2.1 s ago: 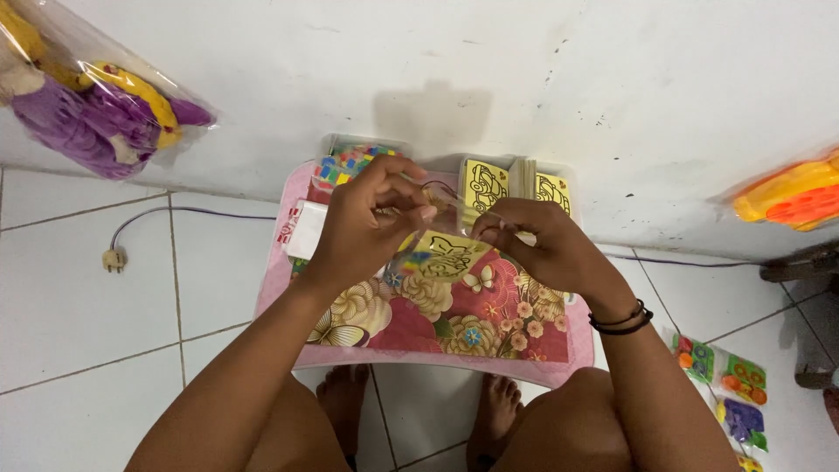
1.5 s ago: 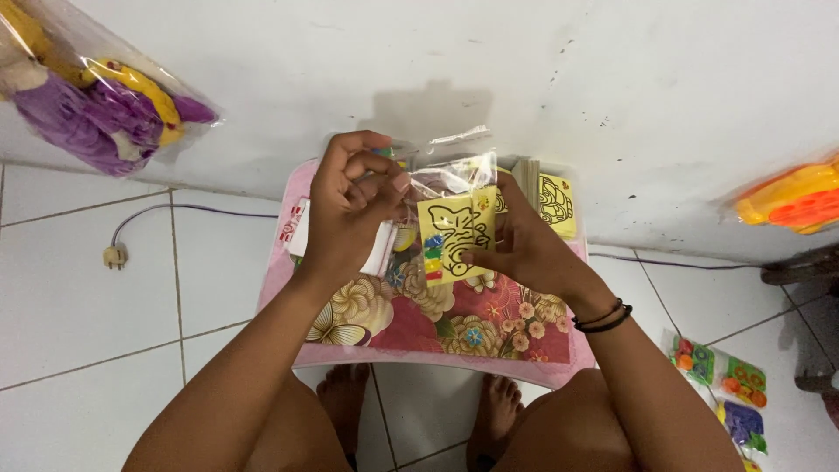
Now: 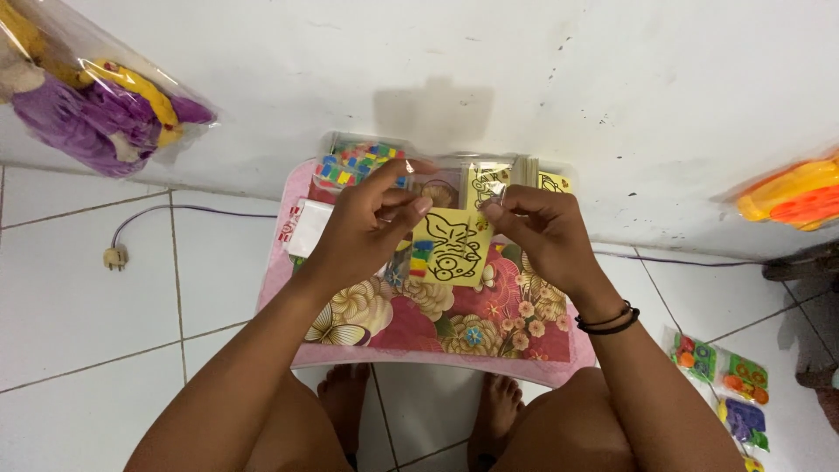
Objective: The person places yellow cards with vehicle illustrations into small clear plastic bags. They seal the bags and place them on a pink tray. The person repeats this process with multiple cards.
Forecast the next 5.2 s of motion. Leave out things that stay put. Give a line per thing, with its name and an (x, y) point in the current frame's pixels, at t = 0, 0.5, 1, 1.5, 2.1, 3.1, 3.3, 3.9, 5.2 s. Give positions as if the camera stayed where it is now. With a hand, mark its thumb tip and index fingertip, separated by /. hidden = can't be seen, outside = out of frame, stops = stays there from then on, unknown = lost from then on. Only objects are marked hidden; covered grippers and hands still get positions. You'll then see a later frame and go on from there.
clear packet with yellow fish card and colored pieces: (450, 243) (441, 244) (458, 233) (449, 218) (454, 220) (464, 259) (462, 250) (458, 237) (461, 225)
left hand: (422, 209)/(429, 173) (426, 210)/(434, 166) (416, 197)/(417, 148) (409, 192)/(421, 162) (425, 209)/(422, 194) (444, 236)/(443, 217) (438, 228)/(438, 214) (424, 218)/(417, 197) (439, 219)/(426, 236)
right hand: (489, 212)/(485, 226) (480, 215)/(474, 215) (501, 194)/(493, 187) (488, 219)/(486, 177) (491, 216)/(497, 199) (500, 223)/(490, 208) (501, 215)/(488, 189) (500, 221)/(494, 171) (490, 218)/(493, 212)

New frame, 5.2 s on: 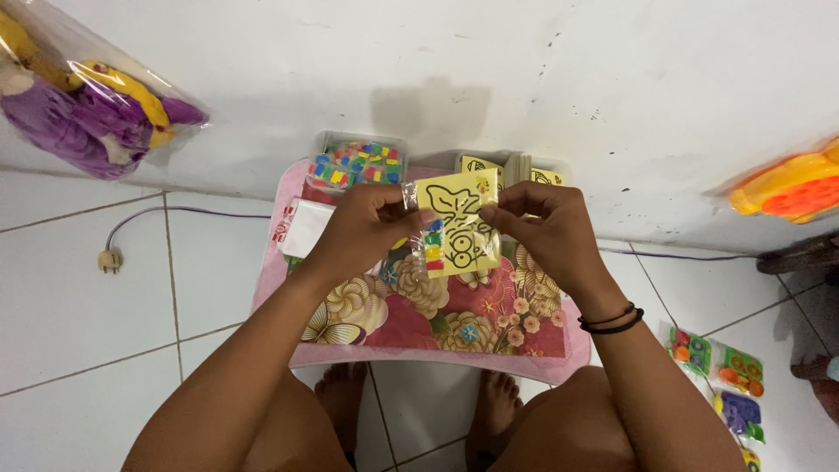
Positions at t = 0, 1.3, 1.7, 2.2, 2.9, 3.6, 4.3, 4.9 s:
clear packet with yellow fish card and colored pieces: (455, 223) (632, 213) (636, 236) (558, 266) (556, 267) (561, 264) hidden hidden
left hand: (433, 216)/(420, 234) (575, 252)/(596, 209) (606, 260)/(621, 234) (613, 256)/(617, 246) (613, 260)/(612, 267) (601, 254)/(597, 261) (487, 267)/(488, 264) (438, 243)/(436, 245)
right hand: (484, 215)/(487, 209) (670, 214)/(666, 217) (656, 238)/(656, 242) (574, 268)/(577, 271) (571, 270)/(576, 272) (583, 271)/(587, 266) (531, 261)/(521, 246) (428, 273)/(431, 270)

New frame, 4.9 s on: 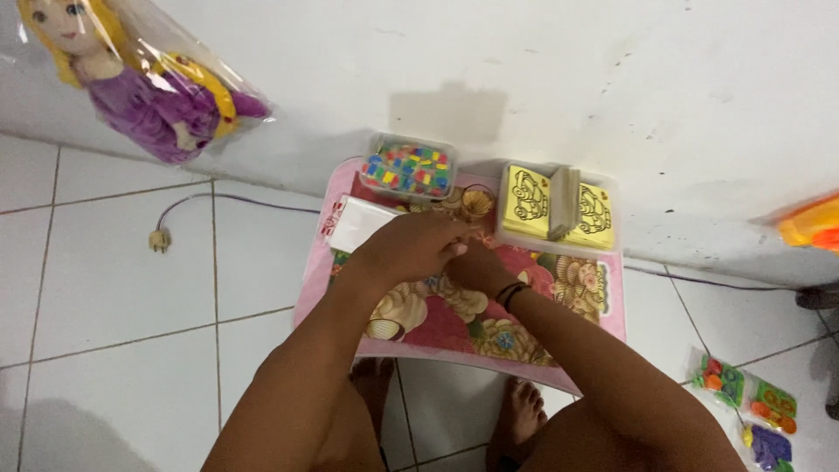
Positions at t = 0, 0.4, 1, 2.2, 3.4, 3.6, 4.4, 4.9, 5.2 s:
right hand: (455, 268)/(457, 265) (436, 252)/(440, 240) (437, 250)/(439, 235) (442, 253)/(438, 233) (442, 263)/(431, 238) (435, 263)/(422, 236) (444, 262)/(426, 231) (445, 259)/(446, 250) (455, 258)/(461, 259)

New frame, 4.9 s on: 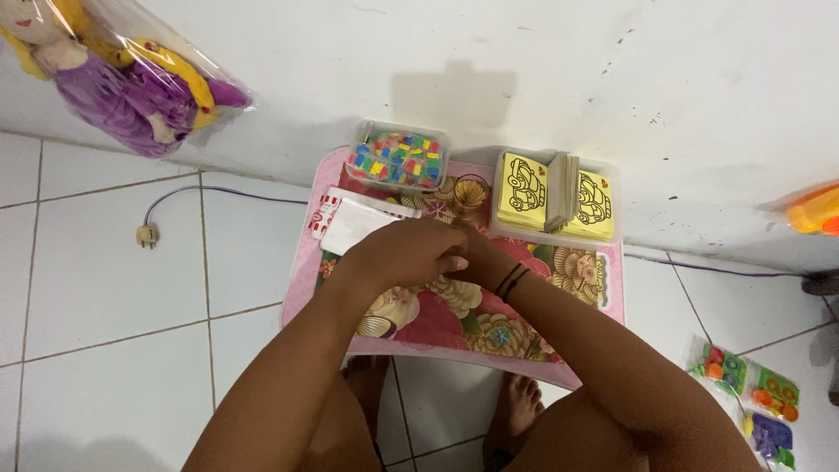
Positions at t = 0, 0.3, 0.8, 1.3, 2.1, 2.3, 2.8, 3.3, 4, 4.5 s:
small clear plastic bag: (363, 224) (363, 224) (462, 290) (502, 230) (528, 215) (539, 225) (520, 244) (503, 226) (515, 233) (515, 230)
left hand: (458, 264)/(455, 262) (458, 265)/(452, 262) (470, 245)/(464, 242) (491, 243)/(490, 239) (482, 227)/(480, 218) (486, 219)/(488, 208) (499, 229)/(509, 186) (465, 224)/(473, 216) (506, 255)/(511, 251) (495, 235)/(492, 206)
right hand: (435, 266)/(436, 257) (445, 265)/(450, 267) (487, 295)/(448, 279) (516, 244)/(490, 214) (592, 157)/(576, 189) (576, 172)/(518, 223) (528, 232)/(523, 228) (561, 190)/(558, 193) (501, 208)/(496, 221) (513, 221)/(515, 198)

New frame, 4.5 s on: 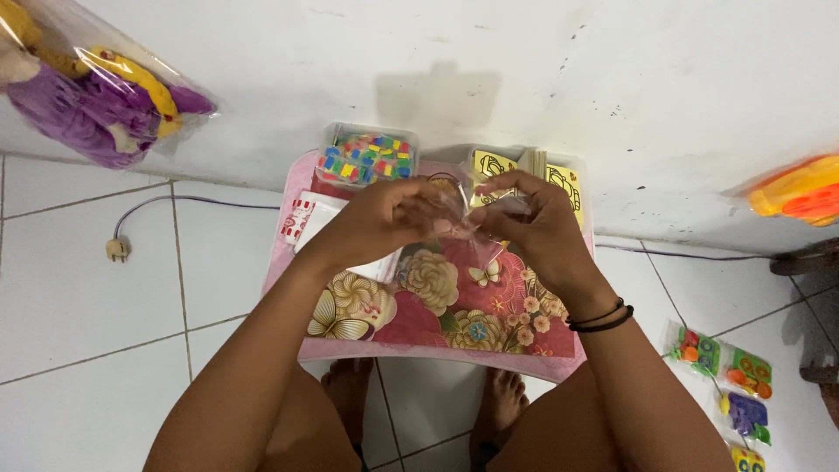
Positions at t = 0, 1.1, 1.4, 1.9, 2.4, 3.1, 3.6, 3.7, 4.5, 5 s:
small clear plastic bag: (461, 223) (431, 221) (431, 219) (429, 223) (425, 257) (439, 257) (430, 263) (426, 263) (425, 261) (418, 269)
yellow card with car drawing: (494, 173) (494, 173) (495, 179) (520, 164) (537, 184) (537, 164) (511, 185) (510, 186) (502, 196) (494, 197)
left hand: (453, 230)/(452, 201) (428, 213)/(424, 208) (421, 213)/(421, 208) (422, 220)/(420, 214) (417, 228)/(412, 228) (415, 237)/(411, 236) (413, 239)/(418, 230) (415, 235)/(414, 234) (421, 231)/(422, 228) (421, 225)/(423, 229)
right hand: (473, 215)/(474, 192) (493, 211)/(495, 204) (495, 215)/(492, 206) (550, 161)/(532, 159) (572, 179)/(577, 159) (570, 172)/(576, 157) (549, 184)/(554, 171) (548, 185)/(553, 172) (541, 192)/(546, 177) (532, 194)/(538, 181)

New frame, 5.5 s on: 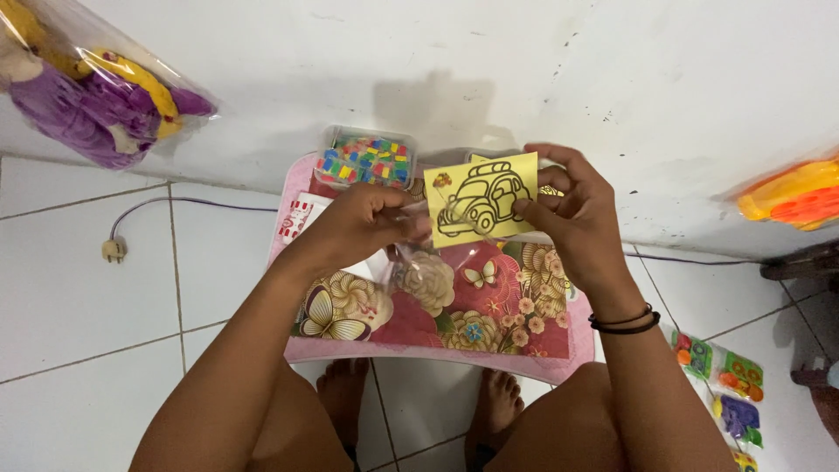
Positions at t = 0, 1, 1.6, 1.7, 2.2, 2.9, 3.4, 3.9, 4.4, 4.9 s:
small clear plastic bag: (422, 260) (427, 256) (435, 260) (437, 257) (437, 251) (433, 251) (430, 244) (430, 234) (435, 232) (449, 217)
yellow card with car drawing: (481, 199) (501, 206) (460, 225) (461, 224) (442, 243) (434, 255) (431, 252) (426, 246) (435, 245) (450, 239)
left hand: (423, 224)/(430, 217) (423, 217)/(431, 215) (438, 232)/(441, 231) (434, 231)/(433, 233) (443, 216)/(446, 217) (442, 206)/(450, 199) (435, 194)/(445, 192) (424, 189)/(438, 194) (432, 200)/(436, 178) (408, 191)/(393, 154)
right hand: (516, 207)/(528, 147) (539, 204)/(539, 146) (495, 218)/(502, 167) (486, 218)/(495, 181) (474, 223)/(471, 198) (447, 232)/(457, 210) (449, 223)/(464, 204) (446, 228)/(452, 222) (468, 215)/(465, 213) (491, 198)/(515, 140)

